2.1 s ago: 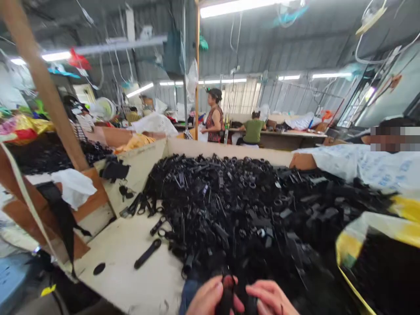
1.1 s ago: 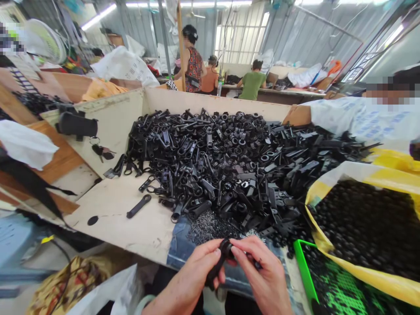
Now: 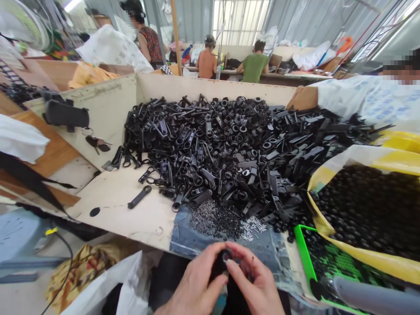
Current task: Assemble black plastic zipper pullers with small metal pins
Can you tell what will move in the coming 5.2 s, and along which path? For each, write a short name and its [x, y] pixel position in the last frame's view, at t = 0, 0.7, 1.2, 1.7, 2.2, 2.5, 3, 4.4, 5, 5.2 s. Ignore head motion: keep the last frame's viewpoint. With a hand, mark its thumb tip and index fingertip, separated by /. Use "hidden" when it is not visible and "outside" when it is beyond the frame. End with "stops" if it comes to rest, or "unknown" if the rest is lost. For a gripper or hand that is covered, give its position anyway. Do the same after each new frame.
black plastic puller with ring end: [220, 263] [216, 262] [208, 251] [223, 244] [191, 241] [188, 236] [194, 244] [202, 242] [206, 236] [209, 237]
thin metal pin tool: [250, 270] [245, 260] [253, 255] [244, 251] [230, 249] [231, 253] [236, 245] [241, 264] [246, 261] [252, 251]
left hand: [223, 274]/[229, 254] [228, 272]/[220, 252] [210, 253]/[210, 260] [215, 246]/[222, 250] [204, 237]/[203, 241] [206, 235]/[202, 236] [213, 243]/[210, 246] [222, 238]/[215, 234] [225, 236]/[217, 222] [228, 236]/[223, 226]
right hand: [230, 261]/[225, 246] [223, 258]/[218, 246] [240, 253]/[235, 252] [233, 243]/[229, 248] [222, 240]/[219, 245] [221, 243]/[218, 250] [214, 247]/[215, 252] [223, 252]/[220, 248] [226, 246]/[222, 242] [234, 241]/[231, 239]

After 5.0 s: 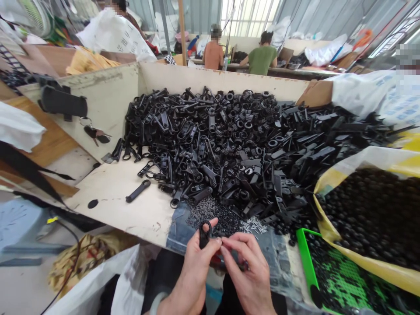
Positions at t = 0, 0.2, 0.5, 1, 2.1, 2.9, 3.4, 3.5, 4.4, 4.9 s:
black plastic puller with ring end: [204, 235] [207, 236] [211, 243] [212, 246] [217, 242] [218, 244] [218, 243] [218, 244] [222, 247] [214, 243]
thin metal pin tool: [245, 263] [252, 254] [243, 260] [240, 256] [243, 256] [243, 255] [243, 254] [243, 254] [247, 260] [237, 264]
left hand: [224, 236]/[216, 220] [227, 237]/[222, 225] [221, 263]/[217, 237] [218, 263]/[219, 248] [218, 256]/[225, 247] [220, 260]/[226, 240] [220, 257]/[224, 236] [221, 257]/[226, 236] [220, 260]/[227, 239] [221, 247]/[224, 249]
right hand: [225, 247]/[220, 242] [233, 242]/[230, 239] [226, 248]/[221, 244] [223, 247]/[219, 247] [222, 247]/[222, 248] [222, 248]/[223, 250] [223, 248]/[224, 249] [223, 249]/[224, 249] [226, 253]/[228, 254] [224, 252]/[216, 247]

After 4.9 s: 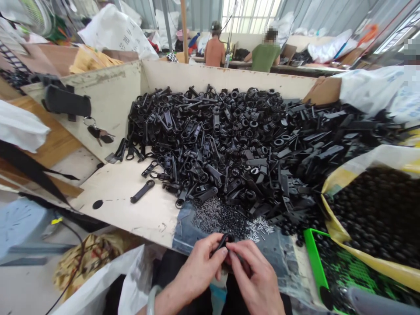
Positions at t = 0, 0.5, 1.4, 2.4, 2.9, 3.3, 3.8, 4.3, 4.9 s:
black plastic puller with ring end: [220, 244] [214, 239] [215, 237] [216, 242] [218, 243] [217, 245] [214, 237] [172, 212] [212, 237]
thin metal pin tool: [245, 265] [236, 256] [222, 241] hidden hidden hidden hidden [237, 242] [226, 245]
left hand: [228, 248]/[230, 250] [222, 236]/[224, 238] [222, 236]/[223, 237] [225, 243]/[221, 238] [227, 249]/[224, 240] [225, 250]/[225, 236] [213, 243]/[215, 224] [180, 214]/[178, 209] [220, 238]/[220, 233]
right hand: [231, 253]/[223, 248] [254, 253]/[248, 252] [239, 253]/[224, 242] [227, 257]/[221, 258] [227, 259]/[226, 262] unknown

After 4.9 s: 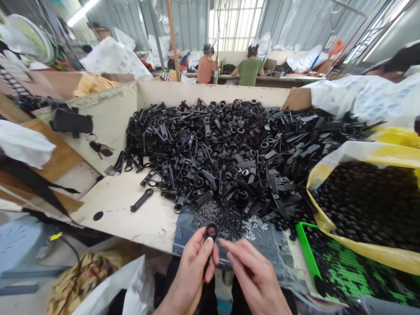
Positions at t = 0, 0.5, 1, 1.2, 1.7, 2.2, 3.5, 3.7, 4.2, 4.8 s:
black plastic puller with ring end: [209, 236] [210, 243] [208, 247] [209, 248] [208, 253] [212, 248] [219, 240] [220, 241] [224, 242] [226, 246]
thin metal pin tool: [222, 242] [217, 248] [230, 236] [235, 231] [245, 222] [248, 198] hidden hidden hidden hidden
left hand: [216, 235]/[217, 233] [215, 246]/[216, 235] [218, 243]/[216, 247] [219, 243]/[215, 249] [210, 239]/[214, 236] [212, 236]/[214, 229] [219, 231]/[221, 224] [218, 233]/[222, 227] [221, 236]/[225, 229] [228, 239]/[230, 231]
right hand: [231, 255]/[218, 243] [229, 260]/[216, 246] [230, 263]/[217, 255] [232, 264]/[217, 255] [242, 225]/[240, 218] [240, 201]/[240, 209] [232, 266]/[225, 253] [235, 267]/[227, 254] [235, 269]/[229, 259] [236, 267]/[228, 252]

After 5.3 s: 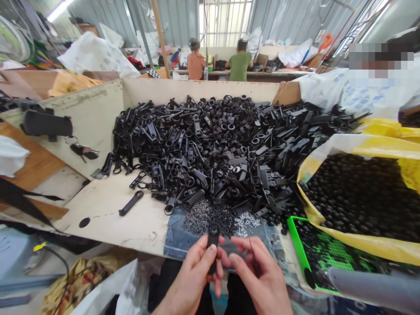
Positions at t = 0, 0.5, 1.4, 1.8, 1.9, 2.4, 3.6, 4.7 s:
black plastic puller with ring end: [213, 247] [172, 240] [113, 217] [116, 221] stops
black plastic puller with ring end: [195, 198] [195, 198] [183, 202] [214, 232] [215, 233] [207, 252] [209, 270] [218, 269]
black plastic puller with ring end: [131, 203] [131, 203] [113, 207] stops
thin metal pin tool: [251, 252] hidden hidden [227, 218] [226, 222] [229, 197] [241, 248] [247, 261]
small black round insert: hidden hidden hidden hidden hidden hidden [223, 255] [222, 264]
left hand: [220, 244]/[226, 240] [183, 252]/[184, 235] [115, 216]/[113, 202] [198, 242]/[208, 215] [206, 244]/[214, 217] [210, 232]/[218, 229] [219, 255]/[226, 249] [224, 270]/[232, 262]
right hand: [225, 256]/[224, 243] [189, 240]/[186, 244] [196, 195]/[194, 200] [211, 222]/[212, 236] [215, 226]/[216, 240] [232, 202]/[231, 204] [227, 248]/[219, 245] [227, 265]/[226, 245]

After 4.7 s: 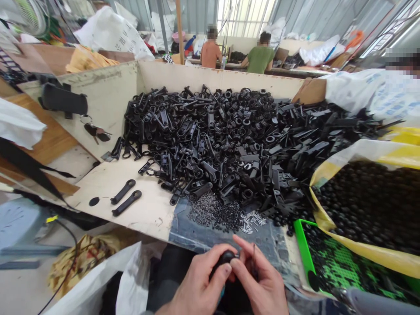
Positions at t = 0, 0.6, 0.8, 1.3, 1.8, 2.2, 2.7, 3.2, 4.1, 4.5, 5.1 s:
black plastic puller with ring end: [224, 261] [208, 260] [208, 257] [209, 262] [193, 244] [213, 228] [191, 231] [207, 234] [207, 225] [200, 224] [201, 232]
thin metal pin tool: [254, 256] [231, 247] [231, 254] [229, 260] [238, 247] [236, 233] [229, 234] [237, 247] [245, 238] [242, 235] [239, 241]
small black round insert: [228, 256] [213, 255] [212, 252] [212, 258] hidden hidden hidden hidden hidden hidden hidden
left hand: [231, 262]/[239, 256] [217, 272]/[215, 257] [221, 267]/[216, 257] [220, 275]/[218, 257] [208, 251]/[205, 252] [206, 231]/[209, 232] [209, 228]/[204, 237] [221, 238]/[214, 243] [209, 225]/[214, 227] [218, 223]/[216, 229] [218, 226]/[217, 234]
right hand: [233, 258]/[232, 239] [218, 250]/[211, 243] [217, 251]/[209, 244] [214, 261]/[206, 253] [223, 249]/[217, 242] [228, 227]/[223, 233] [218, 227]/[214, 233] [223, 240]/[219, 246] [232, 230]/[229, 237] [226, 228]/[222, 232] [223, 231]/[218, 236]

